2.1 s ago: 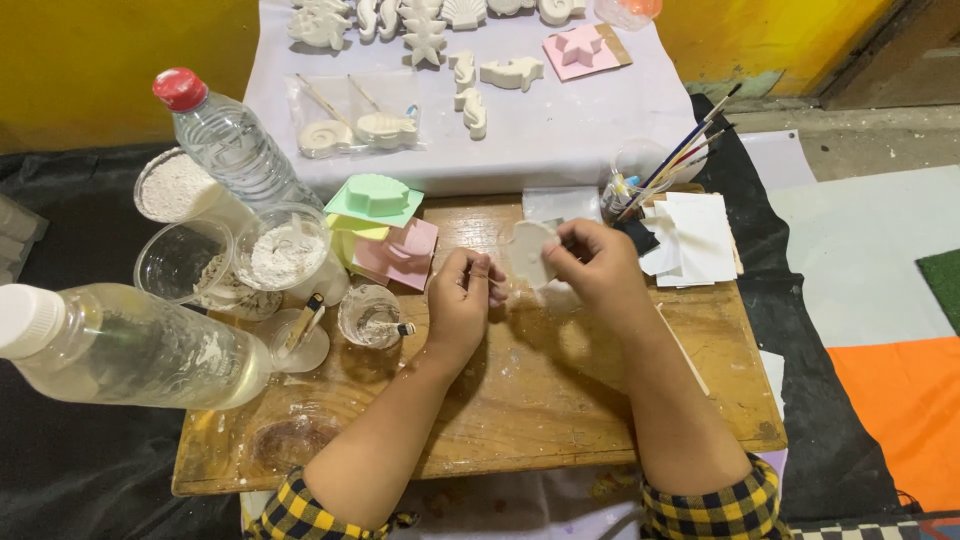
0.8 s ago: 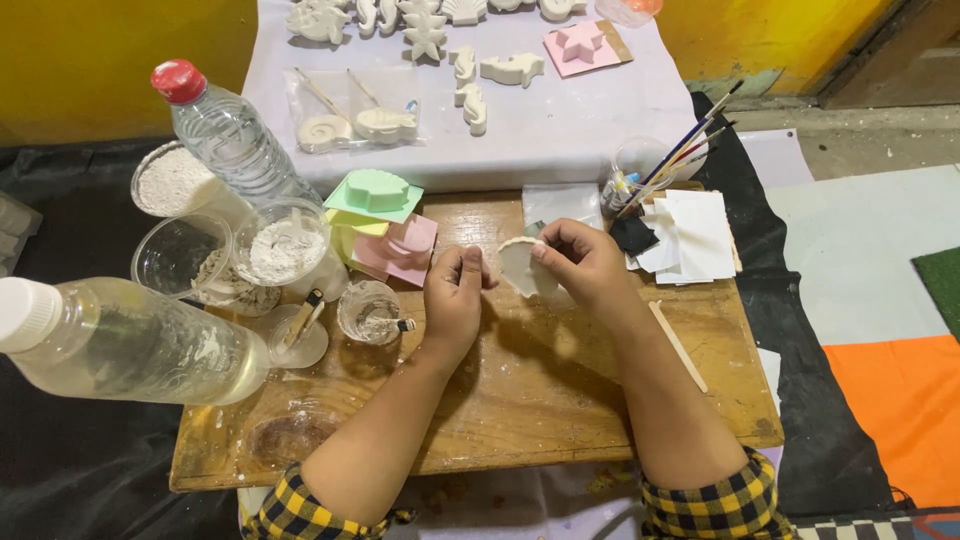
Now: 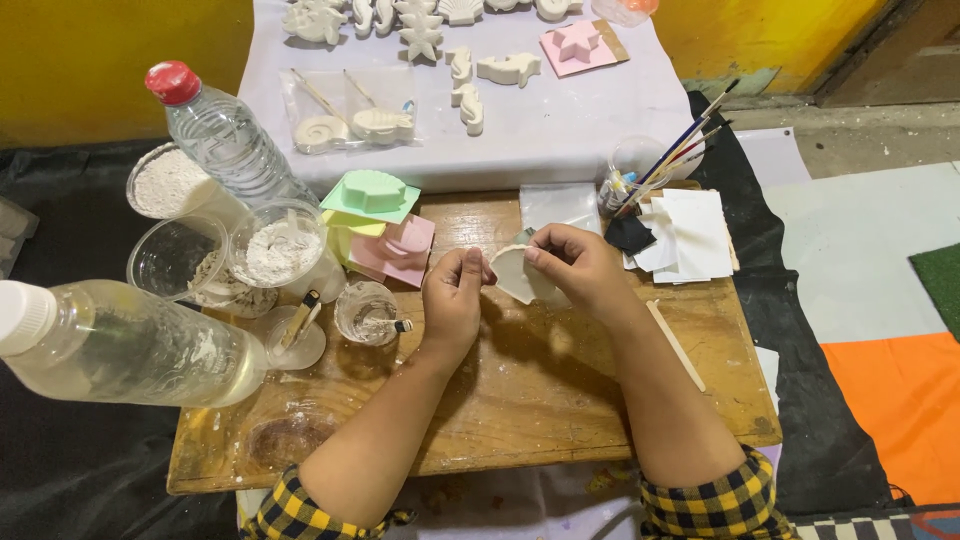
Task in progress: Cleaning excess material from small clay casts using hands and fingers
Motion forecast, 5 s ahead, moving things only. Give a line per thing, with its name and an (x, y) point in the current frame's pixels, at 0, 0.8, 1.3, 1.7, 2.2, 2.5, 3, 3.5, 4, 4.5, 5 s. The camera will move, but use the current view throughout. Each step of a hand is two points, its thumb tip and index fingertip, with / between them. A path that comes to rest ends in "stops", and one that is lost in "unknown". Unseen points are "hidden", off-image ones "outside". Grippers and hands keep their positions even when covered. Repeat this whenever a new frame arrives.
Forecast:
white shell-shaped plaster cast: (514, 273) (522, 263) (518, 271) (528, 262) (511, 266) (512, 264) (504, 258) (501, 258) (503, 258) (495, 253) (491, 250)
small dark sandpaper piece: (522, 237) (522, 237) (522, 237) (522, 237) (522, 237) (558, 210) (555, 213) (540, 220) (534, 221) stops
left hand: (472, 246)/(489, 277) (474, 256)/(489, 251) (500, 263)/(497, 255) (509, 276)/(511, 260) (517, 275)/(499, 245) (509, 269)/(493, 239) (511, 271)/(481, 229) (520, 278)/(485, 234) (524, 284)/(480, 235) (515, 275)/(467, 234) (495, 264)/(477, 231)
right hand: (529, 250)/(526, 260) (536, 241)/(534, 251) (525, 250)/(526, 254) (542, 238)/(538, 248) (522, 246)/(518, 257) (544, 224)/(550, 237) (536, 231)/(542, 240) (508, 251)/(523, 243) (512, 247)/(516, 236) (511, 251)/(521, 247) (513, 251)/(518, 244)

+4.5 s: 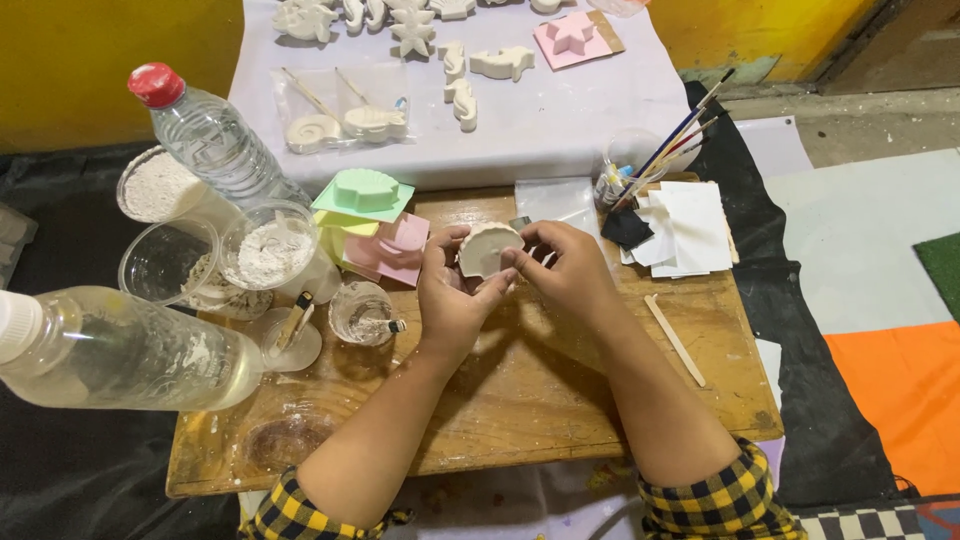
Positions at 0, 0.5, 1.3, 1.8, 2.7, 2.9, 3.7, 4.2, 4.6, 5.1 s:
small dark sandpaper piece: (519, 224) (519, 225) (513, 234) (504, 247) (506, 259) (506, 262) stops
left hand: (510, 272)/(460, 232) (489, 262)/(470, 229) (476, 257)/(458, 226) (464, 252)/(450, 215) (478, 259)/(463, 216) (480, 260)/(465, 218) (486, 263)/(471, 223) (474, 258)/(456, 215) (482, 261)/(464, 220) (480, 262)/(464, 221)
right hand: (504, 248)/(514, 244) (506, 248)/(512, 242) (497, 279)/(501, 255) (507, 249)/(506, 248) (499, 266)/(505, 275) (500, 268)/(506, 274) (506, 268)/(507, 271) (502, 271)/(505, 274) stops

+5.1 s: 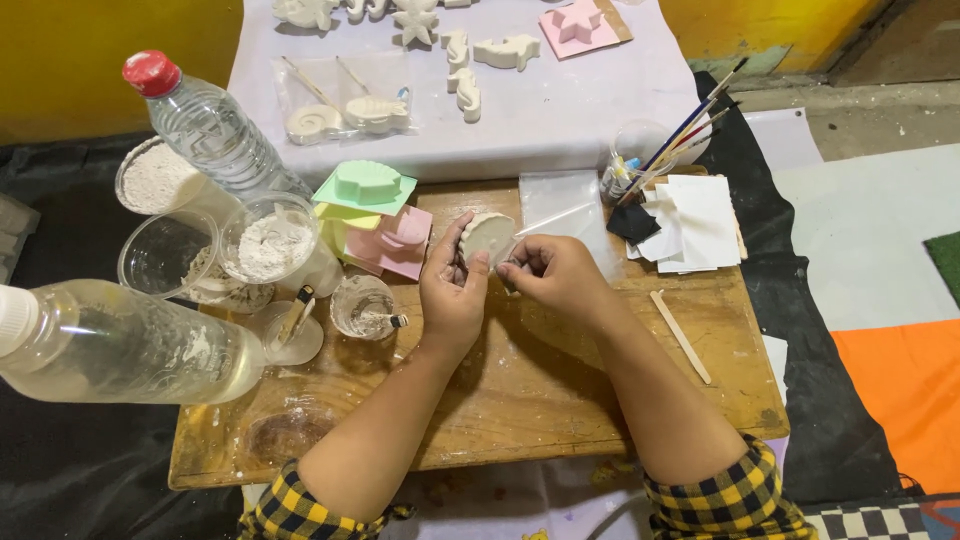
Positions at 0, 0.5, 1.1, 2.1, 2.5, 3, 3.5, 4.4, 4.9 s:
white shell-shaped plaster cast: (486, 240) (485, 240) (487, 241) (487, 242) (494, 247) (495, 250) (503, 255) stops
small dark sandpaper piece: (506, 261) (514, 249) (517, 246) (530, 238) (522, 250) (524, 254) (532, 240) (537, 243) (531, 253)
left hand: (483, 256)/(466, 215) (479, 256)/(462, 214) (481, 258)/(466, 216) (478, 252)/(464, 217) (493, 259)/(474, 218) (493, 265)/(477, 225) (503, 265)/(490, 226) stops
right hand: (503, 269)/(510, 274) (507, 254)/(516, 261) (513, 251)/(520, 258) (528, 245)/(528, 249) (522, 252)/(529, 246) (523, 258)/(539, 252) (529, 245)/(545, 240) (531, 246)/(546, 243) (528, 258)/(541, 252)

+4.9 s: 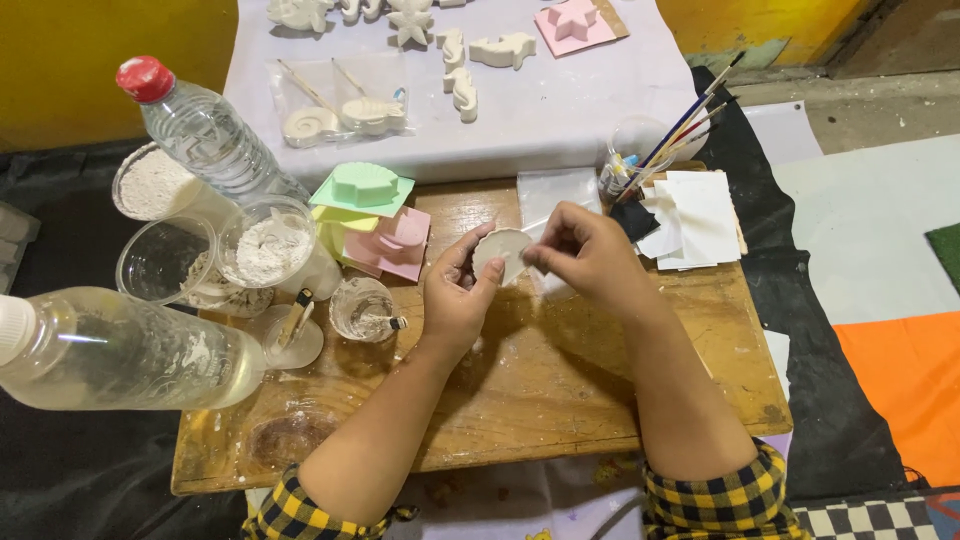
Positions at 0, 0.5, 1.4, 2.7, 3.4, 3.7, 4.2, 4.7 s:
white shell-shaped plaster cast: (501, 255) (505, 256) (506, 271) (526, 297) (532, 304) (534, 308) (540, 320) (539, 314)
small dark sandpaper piece: (530, 252) (550, 228) (528, 253) (528, 270) (525, 277) (530, 281) stops
left hand: (500, 268)/(489, 229) (499, 267)/(481, 235) (518, 276)/(500, 241) (537, 309)/(529, 272) (537, 315)/(536, 275) (542, 326)/(539, 272) (544, 336)/(539, 282) (535, 336)/(536, 274)
right hand: (526, 257)/(539, 250) (547, 229)/(553, 225) (530, 256)/(536, 252) (529, 272)/(534, 263) (530, 276)/(532, 270) (533, 284)/(534, 278) (524, 291)/(528, 283) (535, 287)/(540, 279)

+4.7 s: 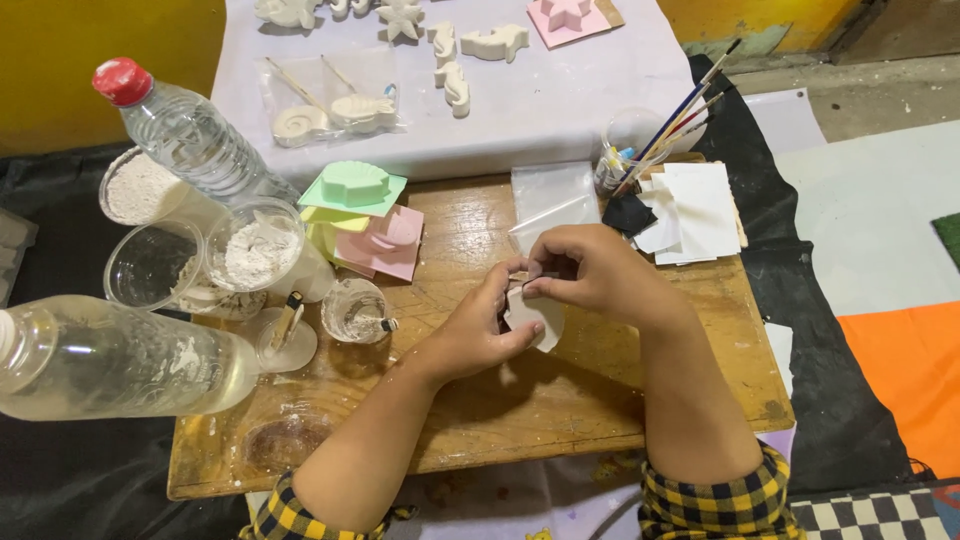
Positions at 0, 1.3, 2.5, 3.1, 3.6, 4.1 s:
white shell-shaped plaster cast: (535, 315) (503, 272) (495, 257) (521, 217) (507, 227) (500, 255)
left hand: (532, 337)/(532, 274) (469, 249)/(499, 242) (459, 242)/(471, 232) (459, 243)/(483, 267) (502, 266)/(477, 239) (495, 254)/(481, 227)
right hand: (531, 288)/(535, 279) (501, 253)/(517, 243) (487, 297)/(494, 215) (512, 247)/(535, 181) (502, 254)/(515, 194) (499, 284)/(494, 221)

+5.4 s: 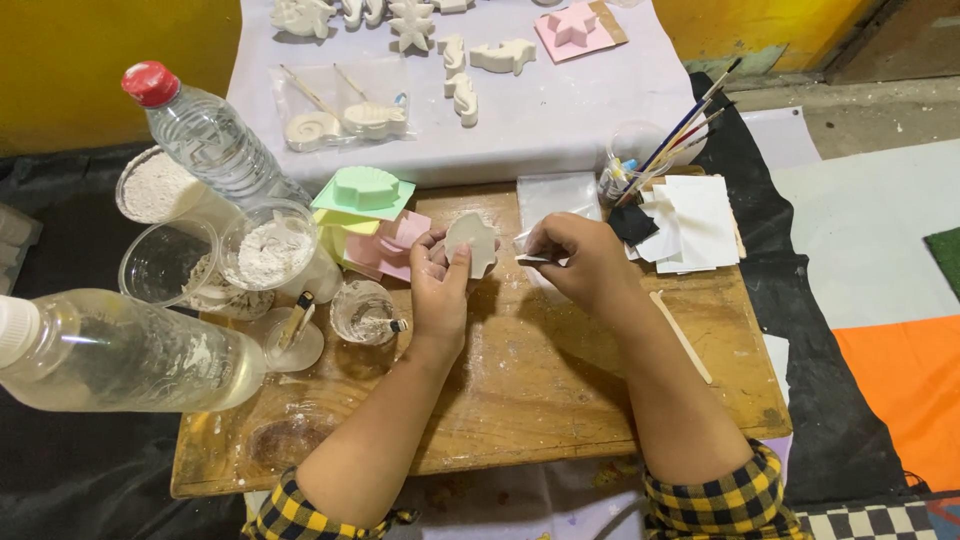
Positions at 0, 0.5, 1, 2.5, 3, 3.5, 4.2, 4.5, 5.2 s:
small dark sandpaper piece: (533, 260) (507, 254) (506, 260) (507, 261) (536, 228) (497, 264) hidden hidden hidden
left hand: (459, 250)/(442, 236) (477, 251)/(454, 221) (478, 256)/(458, 230) (478, 255)/(459, 231) (473, 257)/(459, 234) (478, 259)/(458, 233) (469, 260)/(448, 230) (473, 259)/(463, 226) (471, 264)/(464, 228)
right hand: (530, 259)/(530, 251) (504, 260)/(515, 258) (511, 267)/(517, 263) (513, 265)/(521, 260) (545, 244)/(531, 224) (498, 257)/(494, 271) (524, 231)/(538, 261) (499, 248)/(511, 244) (502, 251)/(516, 251)

